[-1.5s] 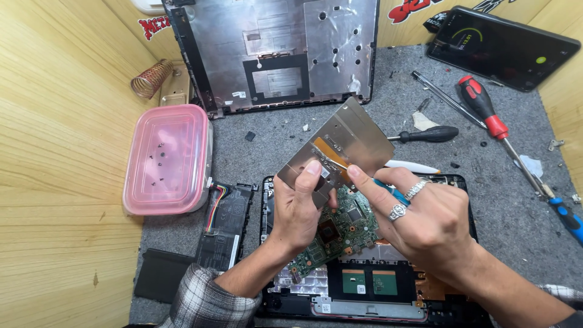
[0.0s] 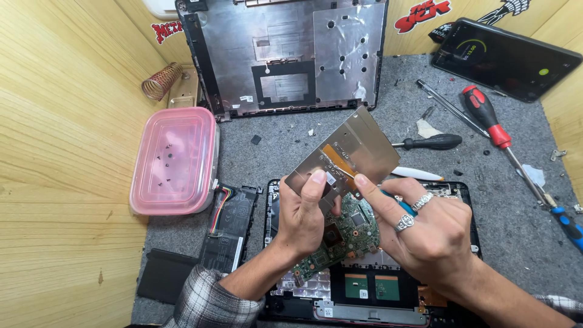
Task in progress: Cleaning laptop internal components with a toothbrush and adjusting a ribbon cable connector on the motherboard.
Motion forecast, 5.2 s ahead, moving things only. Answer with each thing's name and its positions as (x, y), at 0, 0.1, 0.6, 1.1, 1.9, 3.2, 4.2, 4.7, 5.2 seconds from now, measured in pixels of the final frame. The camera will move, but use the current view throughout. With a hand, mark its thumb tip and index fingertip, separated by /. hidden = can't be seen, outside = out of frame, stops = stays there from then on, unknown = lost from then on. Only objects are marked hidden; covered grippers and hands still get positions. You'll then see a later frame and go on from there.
metal heatsink plate with copper strip: (344, 159) (348, 161) (348, 161) (350, 163) (352, 164) (355, 166) (357, 168) (355, 166) (334, 152)
left hand: (321, 171)/(335, 206) (325, 173)/(341, 210) (328, 173)/(340, 208) (330, 175)/(341, 209) (332, 175)/(343, 211) (337, 176)/(339, 215) (340, 181)/(344, 217) (336, 176)/(343, 214) (315, 160)/(326, 191)
right hand: (386, 194)/(360, 179) (382, 192)/(360, 176) (381, 189)/(360, 175) (384, 192)/(360, 176) (385, 190)/(360, 176) (384, 187)/(362, 173) (382, 187)/(364, 173) (383, 185)/(362, 172) (372, 187)/(356, 174)

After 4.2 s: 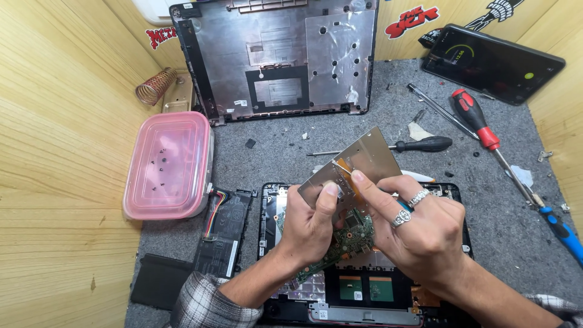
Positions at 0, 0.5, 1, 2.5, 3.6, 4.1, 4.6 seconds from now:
metal heatsink plate with copper strip: (350, 170) (348, 168) (328, 155) (340, 165) (347, 169) stops
left hand: (334, 184)/(338, 219) (329, 179)/(338, 216) (309, 163)/(320, 193) (321, 176)/(330, 213) (329, 182)/(334, 216) stops

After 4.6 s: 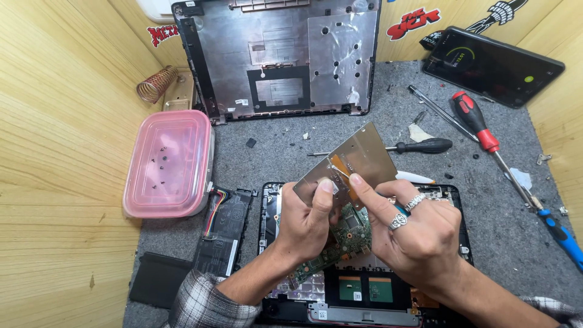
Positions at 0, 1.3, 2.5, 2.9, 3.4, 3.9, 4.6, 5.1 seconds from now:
metal heatsink plate with copper strip: (346, 169) (327, 155) (298, 143) (301, 143) (309, 147) (323, 151) (338, 176) (340, 177)
small teal screwdriver: (386, 199) (377, 193) (431, 141) (410, 158) (410, 158) hidden hidden hidden
white and orange toothbrush: (404, 175) (404, 175) (404, 175) (385, 171) (426, 111) (370, 155) (381, 160) (388, 156)
left hand: (329, 181)/(335, 219) (310, 166)/(318, 197) (277, 152)/(300, 169) (280, 150)/(304, 174) (282, 159)/(282, 163) (298, 157)/(309, 188) (312, 164)/(309, 176) (314, 164)/(309, 172)
right hand: (377, 193)/(354, 177) (375, 195)/(347, 176) (431, 148)/(423, 137) (397, 161)/(399, 160) (431, 124)/(431, 119) (394, 165)/(382, 153) (409, 159)/(387, 156) (408, 154)/(394, 154)

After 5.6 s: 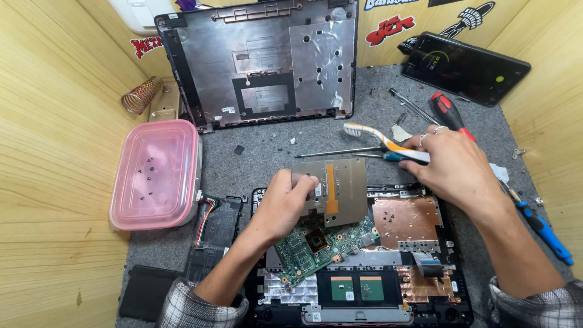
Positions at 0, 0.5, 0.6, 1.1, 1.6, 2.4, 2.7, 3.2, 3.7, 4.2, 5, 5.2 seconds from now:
small teal screwdriver: (390, 157) (381, 144) (373, 149) (351, 175) (304, 166) (300, 162) (301, 162) (314, 171) (336, 203) (340, 191) (417, 157) (408, 160)
white and orange toothbrush: (392, 146) (391, 132) (388, 132) (359, 151) (355, 155) (370, 146) (364, 155) (376, 138) (407, 119) (367, 146) (422, 106) (424, 102)
left hand: (317, 178)/(297, 201) (313, 189)/(310, 182) (316, 194)/(311, 187) (348, 182)/(348, 170) (296, 160)/(317, 167) (289, 160)/(316, 163) (301, 160)/(314, 161) (307, 166)/(320, 153) (330, 179)/(337, 159) (334, 181)/(340, 155) (327, 226)/(325, 164) (325, 225)/(327, 163)
right hand: (404, 166)/(403, 149) (387, 160)/(390, 151) (379, 168)/(382, 155) (349, 194)/(355, 178) (366, 158)/(358, 155) (381, 151)/(373, 153) (373, 159)/(365, 160) (382, 149)/(380, 160) (371, 157)/(367, 158) (350, 178)/(347, 182) (411, 128)/(417, 132) (414, 120)/(420, 113)

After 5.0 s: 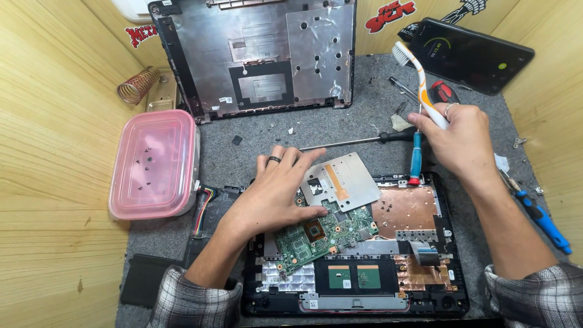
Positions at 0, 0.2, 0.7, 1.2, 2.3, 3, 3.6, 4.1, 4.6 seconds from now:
metal heatsink plate with copper strip: (339, 183) (338, 186) (330, 169) (300, 125) (310, 129) (327, 140) (326, 137) (309, 129) (324, 136)
small teal screwdriver: (417, 146) (407, 149) (384, 135) stops
white and orange toothbrush: (424, 95) (426, 90) (365, 153) (352, 142) (347, 149) (350, 145) (352, 145) (348, 153) (413, 104)
left hand: (326, 215)/(325, 153) (324, 214)/(327, 152) (320, 180)/(317, 127) (286, 143)/(264, 118) (301, 150)/(289, 114) (316, 161)/(303, 126) (312, 156)/(303, 119) (290, 141)/(287, 113) (306, 151)/(300, 122)
right hand: (412, 117)/(418, 121) (415, 109)/(421, 102) (366, 157)/(358, 155) (373, 156)/(352, 131) (374, 165)/(346, 137) (378, 163)/(350, 134) (373, 156)/(352, 133) (373, 162)/(346, 143) (424, 115)/(421, 108)

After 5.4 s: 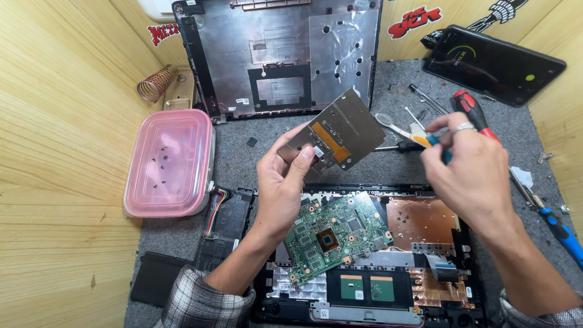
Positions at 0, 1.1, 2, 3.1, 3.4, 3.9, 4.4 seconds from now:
small teal screwdriver: (434, 142) (370, 177) (370, 181) (369, 182) (372, 181) (377, 180) (377, 179)
right hand: (438, 150)/(430, 134) (382, 187)/(351, 168) (372, 190)/(347, 170) (365, 193)/(347, 172) (371, 189)/(351, 171) (378, 184)/(355, 163) (383, 187)/(353, 164)

